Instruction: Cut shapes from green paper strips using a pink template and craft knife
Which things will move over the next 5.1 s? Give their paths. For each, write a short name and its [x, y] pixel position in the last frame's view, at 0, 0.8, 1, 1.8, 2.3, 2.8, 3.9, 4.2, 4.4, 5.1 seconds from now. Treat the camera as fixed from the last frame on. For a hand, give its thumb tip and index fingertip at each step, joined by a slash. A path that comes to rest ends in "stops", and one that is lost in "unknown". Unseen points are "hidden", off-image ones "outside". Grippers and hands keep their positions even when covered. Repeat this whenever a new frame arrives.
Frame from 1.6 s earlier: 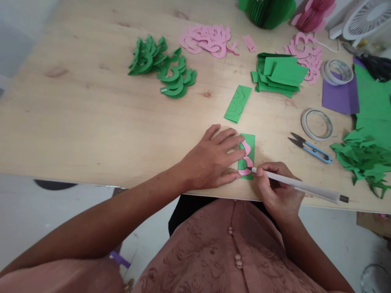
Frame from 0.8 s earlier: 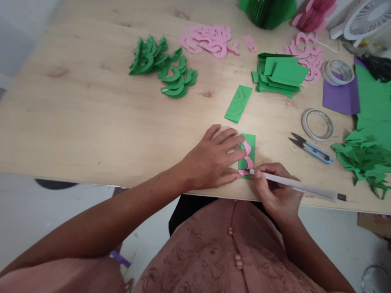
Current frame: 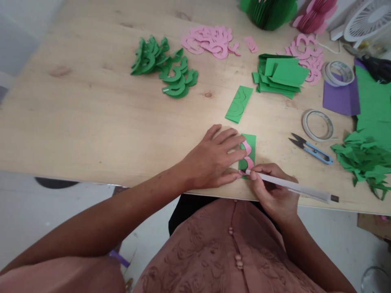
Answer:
white pen-shaped craft knife: [290, 185] [286, 182] [302, 180] [314, 185] [313, 190] [309, 188] [288, 193] [272, 199] [267, 197] [263, 199]
left hand: [239, 174]/[245, 156] [239, 174]/[245, 156] [239, 174]/[245, 157] [240, 176]/[245, 158] [241, 174]/[247, 168] [247, 179]/[251, 175] [241, 167]/[247, 159] [239, 164]/[249, 155] stops
right hand: [251, 171]/[251, 174] [250, 171]/[250, 173] [263, 168]/[262, 170] [287, 169]/[280, 165] [302, 170]/[288, 157] [301, 171]/[285, 156] [276, 174]/[269, 159] [260, 177]/[254, 164] [257, 175]/[247, 165] [255, 177]/[246, 165]

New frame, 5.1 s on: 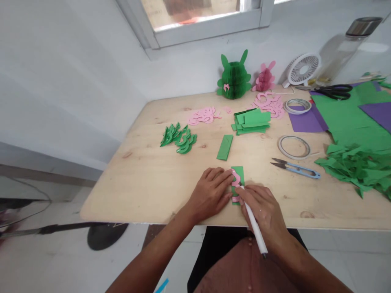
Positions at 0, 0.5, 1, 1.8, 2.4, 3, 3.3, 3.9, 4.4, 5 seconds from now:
left hand: [231, 192]/[236, 179] [231, 193]/[235, 179] [232, 192]/[235, 179] [232, 192]/[237, 179] [232, 193]/[236, 180] [232, 192]/[238, 180] [231, 191]/[237, 180] [232, 192]/[236, 180] [228, 190]/[234, 173] [224, 183]/[234, 167]

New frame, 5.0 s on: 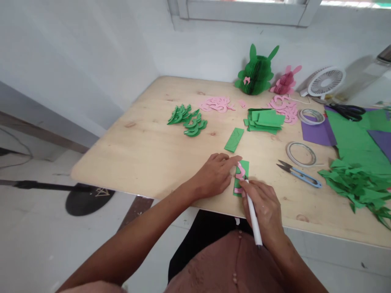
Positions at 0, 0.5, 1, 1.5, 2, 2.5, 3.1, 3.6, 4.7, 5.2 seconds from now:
left hand: [228, 174]/[242, 160] [226, 166]/[244, 156] [232, 168]/[244, 159] [236, 173]/[243, 160] [235, 173]/[242, 159] [235, 173]/[243, 158] [235, 171]/[242, 159] [233, 169]/[243, 158] [231, 170]/[243, 159] [236, 173]/[243, 160]

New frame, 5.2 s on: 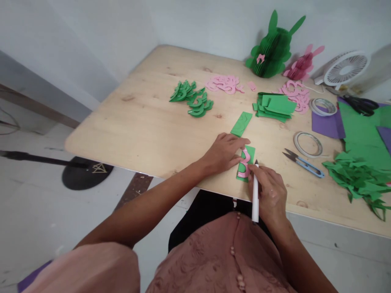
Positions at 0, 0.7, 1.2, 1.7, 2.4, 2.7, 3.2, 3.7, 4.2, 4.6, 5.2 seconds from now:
white pen-shaped craft knife: [256, 192] [257, 193] [256, 207] [252, 207] stops
right hand: [251, 176]/[248, 168] [253, 176]/[248, 168] [249, 187]/[244, 178] [246, 187]/[240, 178] stops

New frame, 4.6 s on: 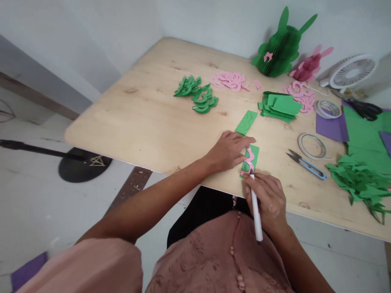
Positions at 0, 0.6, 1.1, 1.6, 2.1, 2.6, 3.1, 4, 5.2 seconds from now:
white pen-shaped craft knife: [255, 206] [255, 206] [252, 205] [251, 205] [251, 208] [254, 208] [297, 209] [291, 208] [300, 216]
pink 3-shaped paper template: [249, 161] [249, 161] [249, 161] [249, 161] [249, 161] [249, 161] [249, 163] [214, 156] [221, 154]
left hand: [244, 156]/[254, 144] [244, 156]/[255, 145] [244, 156]/[255, 144] [244, 156]/[256, 145] [235, 141]/[245, 136] [236, 163]/[242, 163] [244, 175]/[241, 176] [214, 167]/[216, 163] [218, 160]/[218, 153]
right hand: [249, 185]/[242, 175] [248, 186]/[243, 176] [249, 187]/[242, 176] [248, 188]/[241, 177] [250, 190]/[242, 175] [252, 190]/[245, 178] [286, 189]/[283, 178] [281, 189]/[277, 179] [282, 196]/[280, 187]

